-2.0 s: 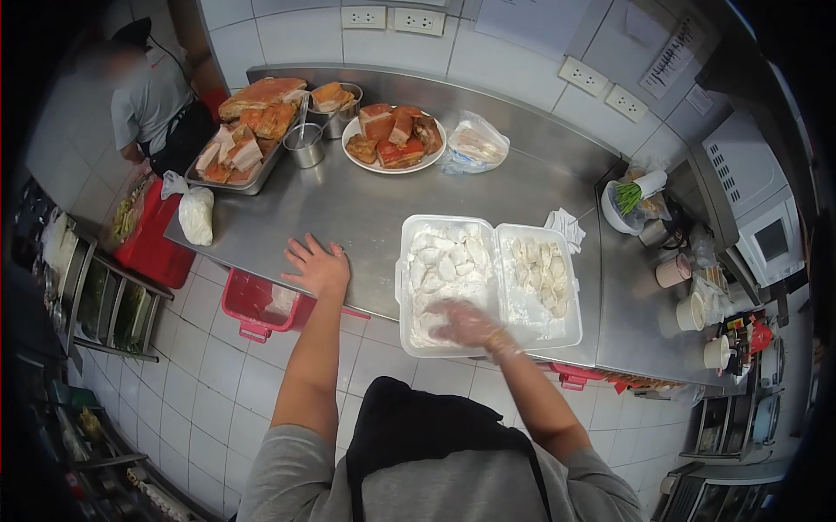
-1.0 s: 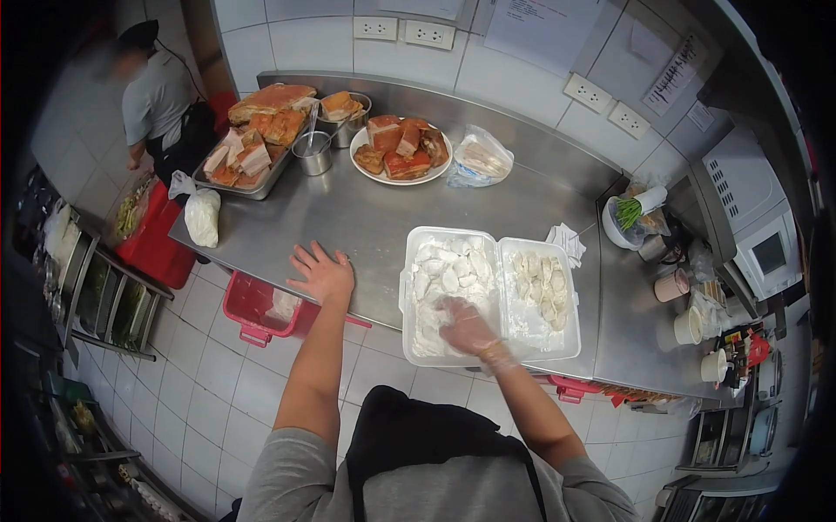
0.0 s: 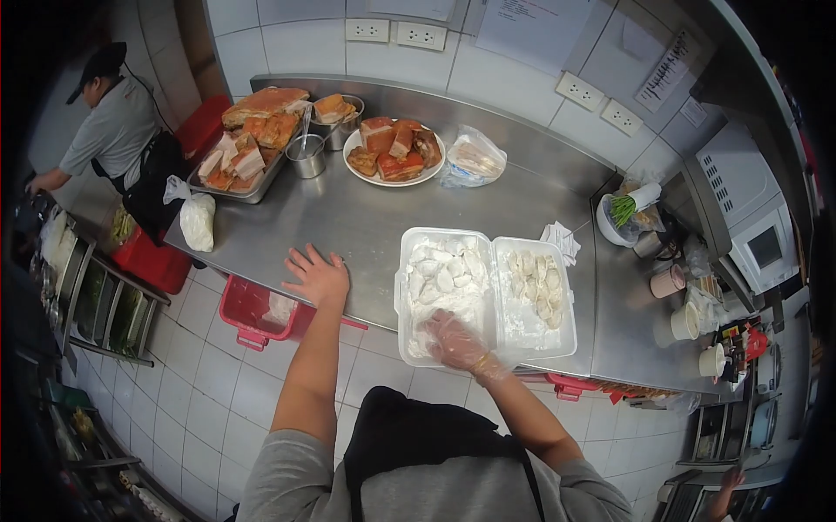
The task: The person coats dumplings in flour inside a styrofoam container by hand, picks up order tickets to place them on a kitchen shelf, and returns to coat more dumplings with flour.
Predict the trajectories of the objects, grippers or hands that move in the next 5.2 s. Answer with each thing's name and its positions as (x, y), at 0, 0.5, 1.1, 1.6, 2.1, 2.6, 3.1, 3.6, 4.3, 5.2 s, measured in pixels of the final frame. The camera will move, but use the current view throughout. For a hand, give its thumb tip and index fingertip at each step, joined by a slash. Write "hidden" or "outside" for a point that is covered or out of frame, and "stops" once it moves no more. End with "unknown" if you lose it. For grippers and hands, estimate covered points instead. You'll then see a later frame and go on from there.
right hand: (430, 344)/(425, 320) (423, 345)/(427, 316) (438, 329)/(429, 312) (457, 298)/(456, 286) (454, 305)/(446, 296) (435, 341)/(426, 330) (455, 326)/(448, 313) (443, 330)/(439, 314) (447, 327)/(439, 308) (428, 325)/(424, 310)

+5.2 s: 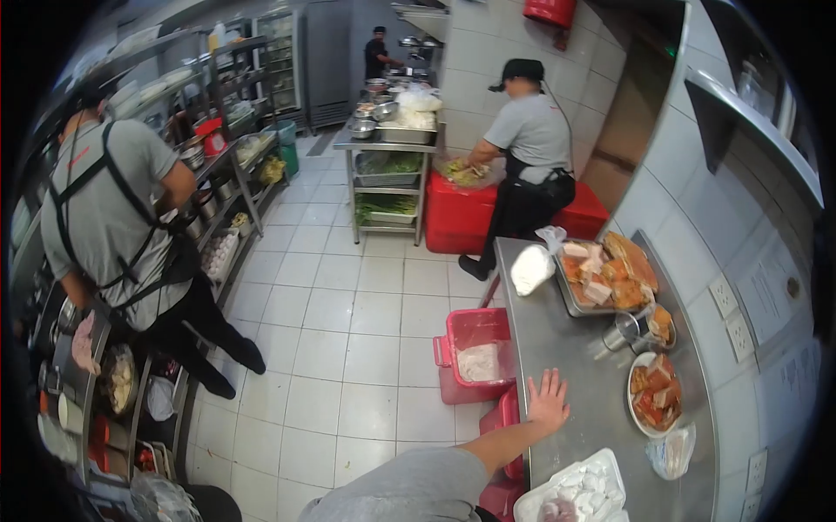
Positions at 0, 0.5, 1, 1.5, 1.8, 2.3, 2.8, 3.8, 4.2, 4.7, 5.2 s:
pale dumpling: hidden hidden hidden outside outside (542, 511) (556, 508) (573, 520) (547, 518) (558, 521) (547, 513)
right hand: (548, 505)/(557, 496) (549, 509)/(565, 499) outside outside outside outside (551, 513)/(559, 502) (563, 521)/(572, 518) outside/(558, 515) (551, 521)/(556, 515) (544, 515)/(557, 506)

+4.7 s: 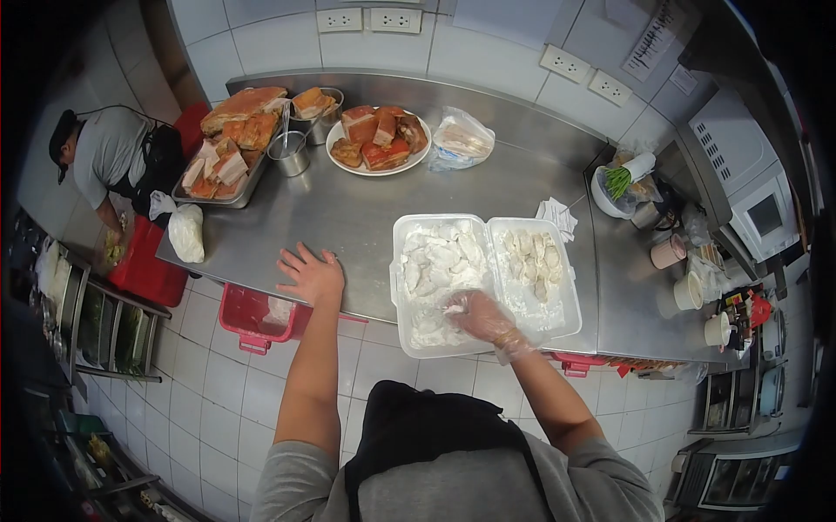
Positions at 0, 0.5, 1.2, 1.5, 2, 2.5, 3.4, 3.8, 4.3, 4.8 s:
pale dumpling: (455, 308) (439, 315) (425, 325) (437, 312) (458, 297) (452, 307) (449, 245) hidden hidden hidden
pale dumpling: (539, 291) (539, 291) (539, 291) (539, 291) (539, 291) (539, 291) (557, 281) (564, 276) (441, 305) (454, 287)
right hand: (449, 318)/(446, 307) (439, 322)/(435, 302) (420, 335)/(413, 316) (434, 320)/(428, 306) (450, 315)/(455, 294) (447, 312)/(448, 299) (451, 252)/(451, 229) (558, 283)/(568, 268) (492, 307)/(497, 285) (447, 296)/(461, 268)

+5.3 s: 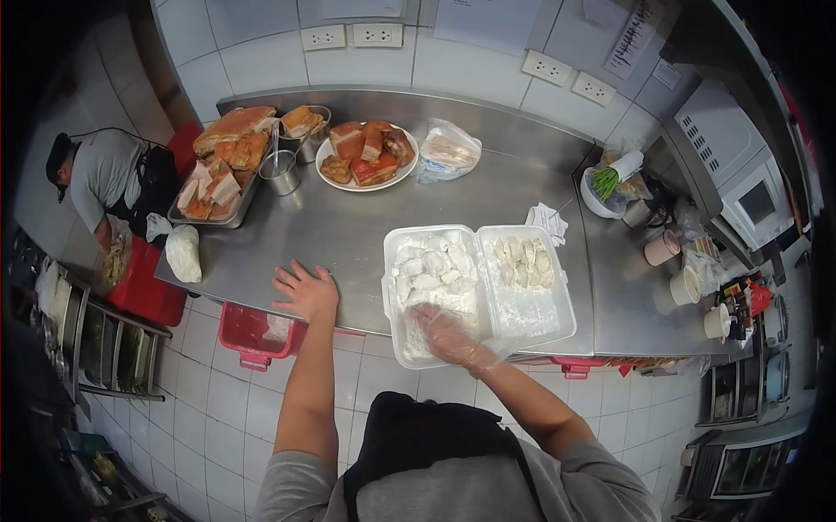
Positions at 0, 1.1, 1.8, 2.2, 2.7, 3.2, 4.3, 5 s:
pale dumpling: (419, 320) (417, 340) (459, 309) (440, 314) (454, 319) (439, 320) (449, 313) (423, 341)
right hand: (429, 332)/(414, 312) (424, 348)/(410, 344) (470, 321)/(456, 310) (444, 331)/(438, 304) (446, 328)/(451, 317) (434, 322)/(440, 310) (444, 324)/(446, 307) (420, 355)/(412, 345)

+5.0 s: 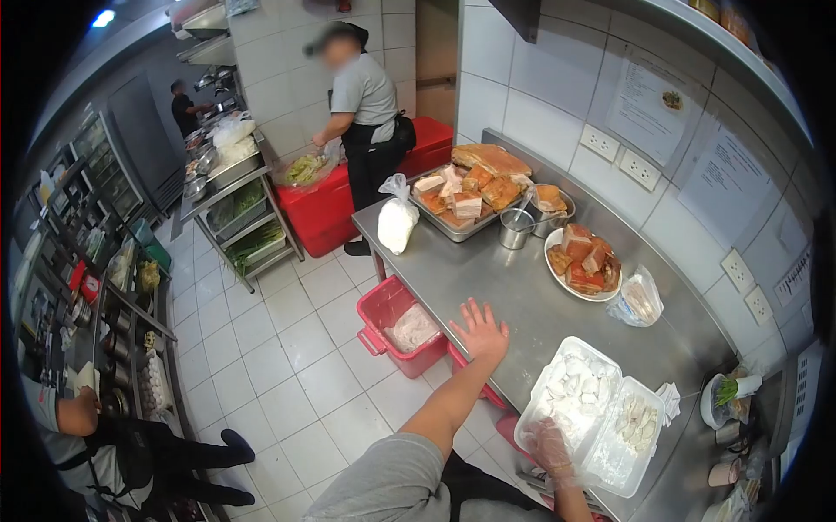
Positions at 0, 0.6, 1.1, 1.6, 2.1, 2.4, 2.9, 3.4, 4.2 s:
pale dumpling: (539, 431) (565, 413) (567, 420) (571, 418) (580, 425) (563, 426) (560, 427) hidden hidden
right hand: (529, 438)/(528, 428) (557, 419)/(566, 408) (551, 433)/(566, 415) (566, 422)/(570, 410) (569, 432)/(574, 420) (557, 434)/(563, 415) (546, 436)/(566, 417) (615, 409)/(618, 401) (609, 433)/(617, 417)

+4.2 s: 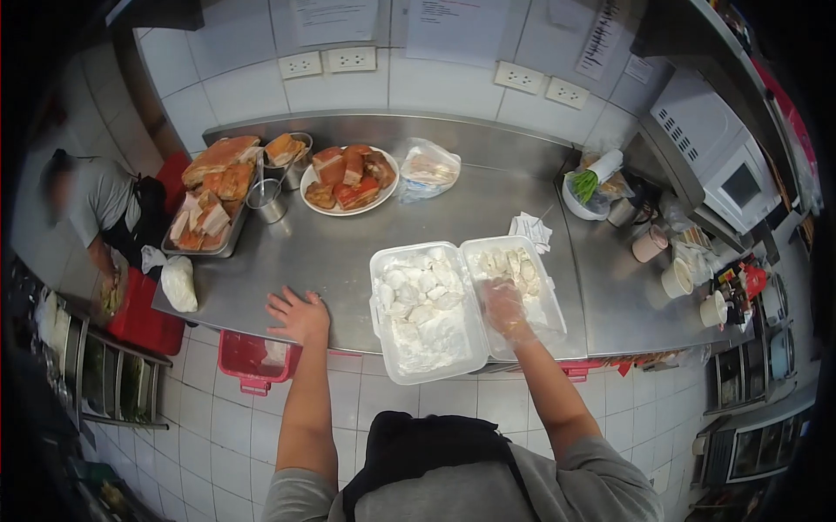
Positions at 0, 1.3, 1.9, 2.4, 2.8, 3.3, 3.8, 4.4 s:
pale dumpling: (496, 283) (411, 319) (422, 337) (406, 336) (396, 321) (425, 335) (425, 339) (400, 329)
right hand: (489, 302)/(484, 283) (405, 343)/(408, 320) (421, 348)/(421, 330) (403, 353)/(402, 320) (394, 337)/(389, 309) (422, 349)/(420, 328) (422, 349)/(424, 322) (402, 338)/(396, 320)

